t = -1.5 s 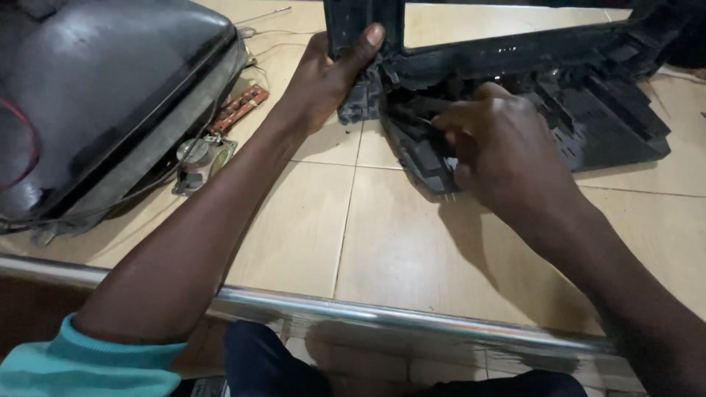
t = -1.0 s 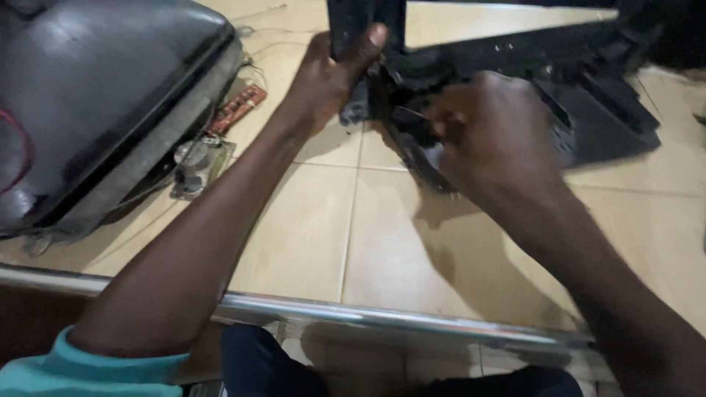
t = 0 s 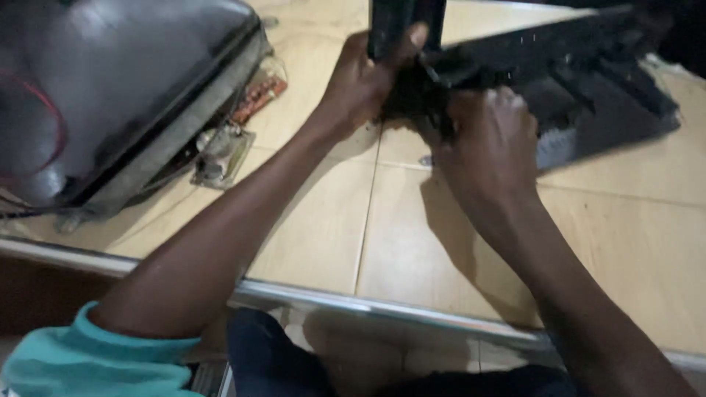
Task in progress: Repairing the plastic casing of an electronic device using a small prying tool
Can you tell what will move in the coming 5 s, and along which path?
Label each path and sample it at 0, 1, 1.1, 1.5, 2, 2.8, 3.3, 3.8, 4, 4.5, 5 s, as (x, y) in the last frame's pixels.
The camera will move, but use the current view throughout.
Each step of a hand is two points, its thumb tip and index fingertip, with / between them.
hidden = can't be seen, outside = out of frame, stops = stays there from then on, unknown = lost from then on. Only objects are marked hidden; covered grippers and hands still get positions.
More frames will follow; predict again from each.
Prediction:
black plastic TV casing: (535, 64) (535, 59) (535, 54) (533, 53) (522, 58) (537, 52) (538, 56) (537, 57) (544, 54) (532, 57) (532, 53)
thin metal prying tool: hidden hidden hidden (461, 107) (448, 119) (460, 124) (477, 122) (495, 120) (461, 126) (457, 120) (454, 115)
black cloth rag: (417, 105) (426, 107) (424, 103) (443, 106) (426, 111) (449, 105) (437, 104) (472, 116) (479, 106) (426, 105) (437, 108)
left hand: (421, 31)/(419, 56) (419, 32)/(404, 66) (418, 32)/(413, 60) (417, 30)/(408, 63) (414, 32)/(398, 66) (418, 33)/(408, 62) (421, 33)/(406, 64) (419, 30)/(423, 45) (420, 27)/(423, 42) (417, 27)/(418, 54) (416, 30)/(399, 64)
right hand: (426, 124)/(452, 133) (461, 153)/(453, 123) (454, 144)/(448, 130) (497, 148)/(472, 118) (461, 146)/(456, 130) (493, 137)/(465, 134) (473, 127)/(448, 119) (531, 141)/(503, 129) (501, 148)/(472, 129) (424, 125)/(449, 127) (472, 128)/(459, 123)

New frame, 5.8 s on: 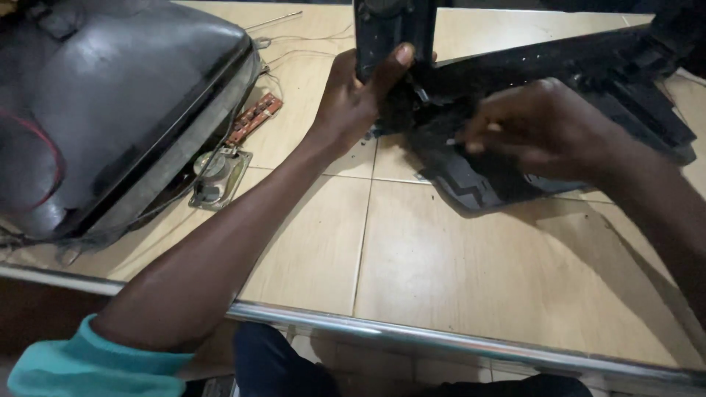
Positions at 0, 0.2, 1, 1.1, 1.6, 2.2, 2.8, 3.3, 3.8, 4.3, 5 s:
black plastic TV casing: (535, 66) (537, 67) (541, 52) (555, 55) (548, 53) (547, 74) (547, 74) (553, 75) (549, 64) (550, 67) (525, 68)
thin metal prying tool: (461, 141) (469, 136) (505, 85) (496, 98) (493, 86) (434, 114) (453, 108) (469, 79) (450, 82) (447, 89) (443, 94)
black cloth rag: (463, 149) (472, 140) (563, 162) (563, 162) (563, 162) (426, 162) (408, 121) (430, 123) (406, 91) (428, 100) (434, 121)
left hand: (407, 50)/(420, 65) (410, 49)/(422, 60) (410, 42)/(413, 39) (412, 41)/(412, 36) (407, 45)/(411, 47) (451, 185)/(432, 143) (396, 129)/(392, 120) (404, 118)/(384, 112) (389, 84)/(389, 56) (438, 93)/(404, 58) (424, 91)/(414, 89)
right hand: (478, 154)/(470, 153) (498, 144)/(482, 140) (505, 109)/(518, 108) (498, 119)/(504, 116) (496, 123)/(490, 124) (467, 137)/(450, 130) (468, 129)/(456, 136) (483, 97)/(471, 101) (438, 106)/(434, 69) (448, 112)/(435, 67) (444, 117)/(439, 67)

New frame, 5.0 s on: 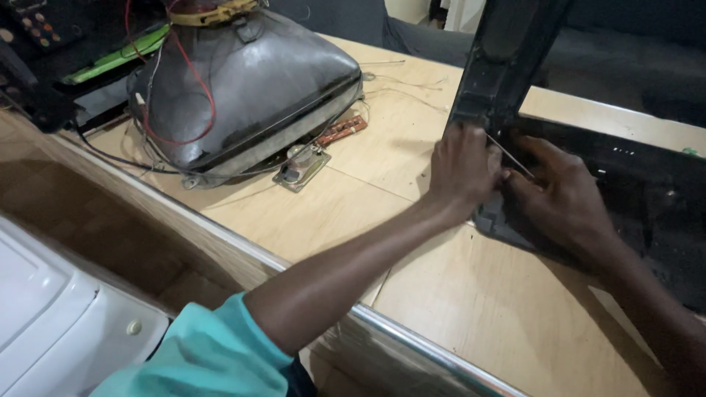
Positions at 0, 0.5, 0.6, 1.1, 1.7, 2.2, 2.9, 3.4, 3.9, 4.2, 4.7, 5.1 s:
black plastic TV casing: (590, 152) (587, 151) (587, 149) (587, 150) (585, 157) (585, 153) (605, 152) (601, 150) (589, 144) (574, 139) (637, 156) (621, 150)
thin metal prying tool: (511, 157) (511, 164) (511, 165) (508, 158) (507, 157) (518, 154) (530, 158) (526, 156) (531, 145) (523, 171) stops
black cloth rag: (496, 176) (497, 182) (496, 183) (495, 179) (475, 163) (483, 165) (488, 176) (470, 179) (470, 185) (454, 180) (462, 187) (465, 183)
left hand: (494, 150)/(486, 146) (490, 143)/(486, 148) (486, 147)/(486, 158) (489, 145)/(485, 147) (460, 155)/(461, 151) (475, 125)/(475, 127) (485, 145)/(493, 139) (494, 130)/(472, 96) (485, 131)/(490, 119) (480, 134)/(482, 124) (485, 149)/(483, 127) (486, 132)/(495, 125)
right hand: (506, 175)/(514, 133) (505, 175)/(509, 138) (505, 176)/(509, 138) (505, 177)/(514, 135) (504, 177)/(507, 143) (506, 180)/(511, 138) (531, 188)/(518, 148) (527, 185)/(517, 144) (557, 173)/(539, 151) (519, 173)/(517, 171) (505, 146)/(506, 149) (520, 141)/(510, 134)

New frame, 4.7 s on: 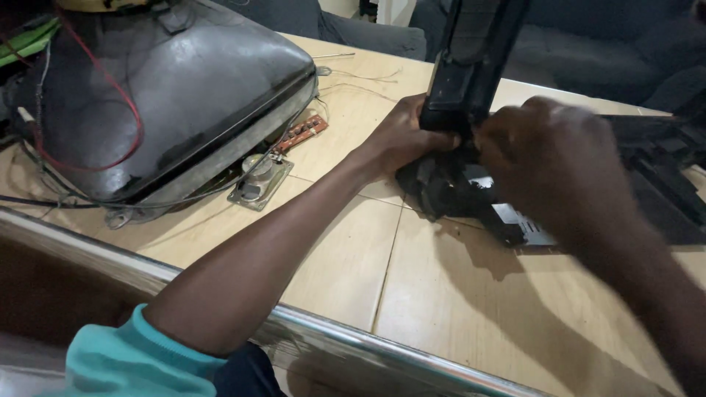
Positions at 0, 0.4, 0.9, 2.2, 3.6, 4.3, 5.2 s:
black plastic TV casing: (616, 138) (601, 134) (591, 138) (584, 135) (581, 139) (578, 133) (574, 129)
thin metal prying tool: (505, 162) (503, 161) (500, 160) hidden (507, 169) (513, 184) hidden
left hand: (458, 143)/(452, 120) (461, 125)/(466, 117) (458, 119)/(454, 120) (458, 114)/(459, 112) (455, 114)/(456, 114) (457, 111)/(457, 114) (454, 114)/(454, 121)
right hand: (485, 138)/(485, 141) (498, 132)/(488, 126) (482, 141)/(494, 142) (493, 152)/(503, 158) (487, 150)/(495, 153) (483, 153)/(496, 163) (489, 152)/(493, 156)

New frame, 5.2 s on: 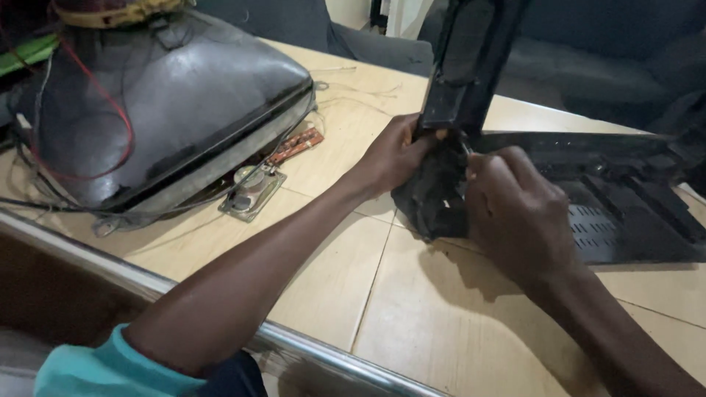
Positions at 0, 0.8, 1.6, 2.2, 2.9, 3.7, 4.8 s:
black plastic TV casing: (563, 154) (564, 153) (540, 153) (576, 165) (601, 166) (561, 157) (559, 159)
thin metal prying tool: hidden hidden (563, 182) (571, 184) (545, 190) (496, 200) hidden
black cloth rag: (432, 198) (430, 202) (434, 210) (462, 214) (431, 202) stops
left hand: (445, 134)/(444, 141) (447, 133)/(443, 142) (446, 187)/(454, 146) (462, 188)/(462, 188) (458, 160)/(457, 147) (460, 173)/(461, 142) (454, 170)/(450, 147)
right hand: (474, 175)/(478, 179) (476, 191)/(491, 196) (531, 167)/(548, 177) (550, 175)/(573, 178) (511, 170)/(533, 180) (481, 175)/(497, 194) (468, 188)/(483, 202)

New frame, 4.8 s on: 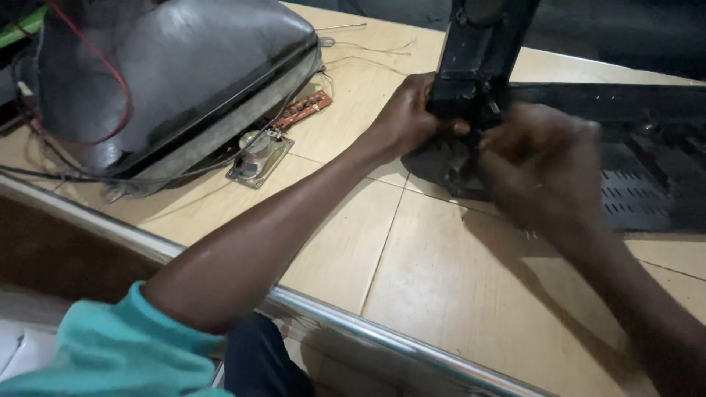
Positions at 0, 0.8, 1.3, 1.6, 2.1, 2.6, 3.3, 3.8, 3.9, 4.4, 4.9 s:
black plastic TV casing: (590, 107) (613, 109) (604, 108) (603, 111) (620, 112) (602, 111) (617, 115) (624, 97) (631, 96) (635, 113) (635, 113)
thin metal prying tool: hidden (495, 128) hidden hidden hidden hidden hidden (573, 139) (563, 151) (570, 154) (568, 144)
black cloth rag: (443, 163) (446, 157) (438, 159) (437, 159) (447, 163) (419, 158) (432, 162) (440, 167) (436, 168) (446, 189) (467, 191)
left hand: (471, 126)/(467, 101) (481, 133)/(479, 101) (474, 128)/(471, 106) (470, 125)/(469, 109) (484, 136)/(475, 117) (454, 122)/(457, 116) (476, 128)/(475, 111) (463, 151)/(479, 92) (459, 151)/(468, 83) (420, 166)/(443, 153) (469, 143)/(466, 147)
right hand: (484, 142)/(500, 157) (498, 153)/(515, 155) (487, 145)/(491, 147) (477, 137)/(480, 145) (481, 146)/(495, 145) (451, 174)/(460, 153) (481, 155)/(479, 148) (555, 136)/(584, 135) (543, 152)/(570, 147) (549, 160)/(575, 152) (549, 140)/(576, 145)

